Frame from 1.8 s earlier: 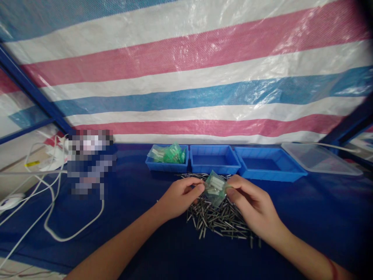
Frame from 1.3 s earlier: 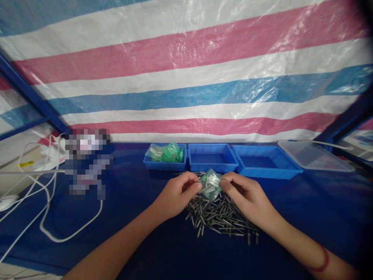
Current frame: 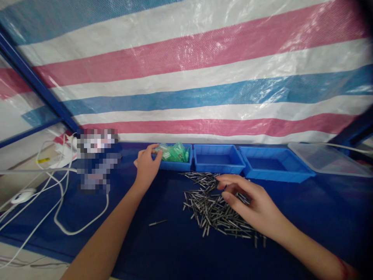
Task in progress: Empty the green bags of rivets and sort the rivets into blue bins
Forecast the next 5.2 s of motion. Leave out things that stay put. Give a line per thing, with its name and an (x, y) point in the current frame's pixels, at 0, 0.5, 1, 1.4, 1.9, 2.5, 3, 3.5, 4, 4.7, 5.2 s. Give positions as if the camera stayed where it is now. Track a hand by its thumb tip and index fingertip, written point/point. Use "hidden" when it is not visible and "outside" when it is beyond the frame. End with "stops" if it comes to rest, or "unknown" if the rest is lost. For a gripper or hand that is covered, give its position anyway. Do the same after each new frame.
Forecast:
pile of metal rivets: (213, 208) (213, 208) (213, 208) (213, 208) (213, 208) (226, 206) (219, 205) (209, 204) (212, 199) stops
left hand: (160, 152)/(158, 147) (148, 145)/(147, 141) (150, 148)/(151, 141) (160, 154)/(161, 146) (170, 171)/(165, 151) (206, 232)/(197, 182) (214, 234)/(201, 179) (218, 217)/(209, 186) (182, 171)/(182, 159) (178, 166)/(180, 165) (179, 168)/(180, 163)
right hand: (223, 194)/(217, 181) (220, 198)/(212, 187) (219, 197)/(211, 187) (218, 198)/(210, 189) (218, 199)/(210, 184) (250, 239)/(245, 187) (233, 234)/(224, 183) (216, 214)/(204, 191) (214, 196)/(214, 177) (224, 173)/(212, 166) (234, 170)/(228, 156)

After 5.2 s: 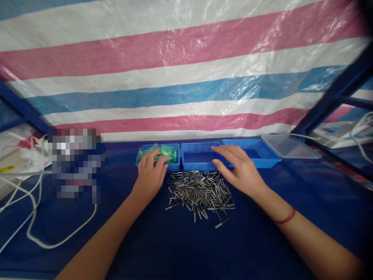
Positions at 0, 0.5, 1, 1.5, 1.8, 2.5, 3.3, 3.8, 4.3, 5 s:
metal rivet: hidden hidden hidden hidden hidden hidden (199, 186) (196, 179) (196, 155) (196, 155)
left hand: (166, 165)/(168, 160) (180, 182)/(188, 176) (198, 212)/(199, 186) (198, 204)/(197, 189) (195, 201)/(197, 191) (197, 197)/(196, 197) (196, 191)/(195, 190) (193, 188)/(192, 183) (199, 203)/(193, 195) (191, 186)/(190, 188)
right hand: (217, 162)/(212, 149) (236, 159)/(230, 160) (237, 172)/(238, 179) (203, 200)/(200, 195) (200, 198)/(195, 197) (203, 197)/(199, 200) (203, 186)/(201, 187) (205, 181)/(199, 181) (200, 168)/(197, 161) (195, 183)/(195, 184)

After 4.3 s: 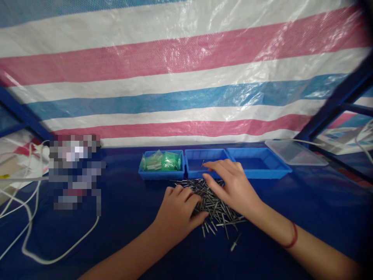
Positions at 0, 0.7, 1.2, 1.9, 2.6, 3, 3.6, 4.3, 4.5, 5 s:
metal rivet: hidden (200, 192) (200, 193) (212, 166) hidden hidden hidden hidden hidden hidden
left hand: (207, 215)/(200, 205) (199, 196)/(197, 199) (200, 197)/(200, 196) (199, 204)/(198, 200) (199, 206)/(198, 206) (199, 206)/(199, 204) (199, 197)/(203, 196) (203, 200)/(203, 200) stops
right hand: (208, 177)/(204, 169) (204, 194)/(203, 195) (205, 196)/(204, 196) (219, 168)/(219, 165) (204, 202)/(206, 207) (205, 201)/(204, 205) (208, 193)/(206, 193) (207, 198)/(204, 197) stops

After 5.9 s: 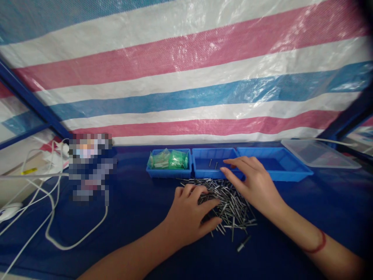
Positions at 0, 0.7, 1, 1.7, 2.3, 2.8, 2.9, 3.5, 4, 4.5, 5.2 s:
left hand: (221, 220)/(221, 201) (213, 200)/(213, 201) (207, 191)/(208, 192) (207, 191)/(206, 184) (219, 205)/(220, 202) (208, 186)/(209, 188) (209, 187)/(210, 189) (216, 193)/(215, 192) (209, 189)/(208, 186) (203, 197)/(210, 196) (215, 199)/(215, 199)
right hand: (224, 171)/(223, 164) (222, 188)/(216, 190) (215, 189)/(212, 192) (217, 186)/(210, 186) (218, 185)/(214, 181) (216, 190)/(213, 190) (216, 189)/(213, 188) (216, 191)/(213, 190) (217, 186)/(211, 183) (225, 175)/(221, 169) (222, 183)/(216, 179)

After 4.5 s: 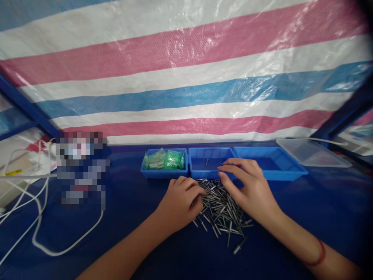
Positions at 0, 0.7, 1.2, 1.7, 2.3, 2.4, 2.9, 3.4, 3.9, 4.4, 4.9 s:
metal rivet: hidden hidden hidden hidden hidden hidden hidden (205, 189) (207, 191) (209, 192) (218, 165)
left hand: (200, 199)/(207, 197) (212, 200)/(212, 201) (205, 190)/(206, 189) (202, 187)/(202, 187) (192, 189)/(197, 188) (194, 197)/(197, 196) (205, 205)/(203, 205) (207, 197)/(204, 189) (203, 193)/(206, 193) (206, 195)/(208, 194) (193, 197)/(200, 196)
right hand: (222, 175)/(218, 170) (219, 184)/(213, 181) (214, 187)/(213, 189) (213, 190)/(207, 190) (216, 181)/(213, 175) (215, 186)/(211, 180) (210, 197)/(207, 200) (210, 195)/(206, 202) (212, 194)/(207, 197) (217, 191)/(216, 201) (221, 173)/(222, 175)

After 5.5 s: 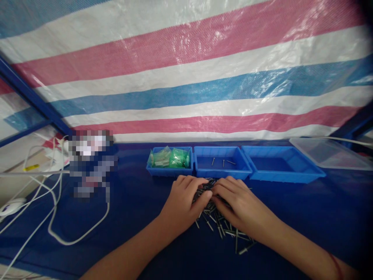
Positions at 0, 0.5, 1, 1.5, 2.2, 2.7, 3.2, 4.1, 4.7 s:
metal rivet: hidden (212, 191) (215, 189) (218, 179) (222, 167) stops
metal rivet: hidden hidden hidden hidden hidden (212, 196) (215, 193) (221, 199) (226, 162)
left hand: (208, 194)/(209, 185) (210, 194)/(211, 194) (208, 193)/(210, 193) (214, 201)/(215, 194) (215, 206)/(213, 207) (210, 195)/(212, 197) (211, 193)/(211, 195) (216, 200)/(221, 205) (207, 196)/(212, 187)
right hand: (215, 196)/(214, 202) (215, 197)/(214, 201) (218, 193)/(218, 192) (225, 166)/(228, 161) (219, 193)/(217, 195) (217, 200)/(213, 200) (218, 197)/(214, 199) (220, 206)/(220, 201) (233, 165)/(229, 156)

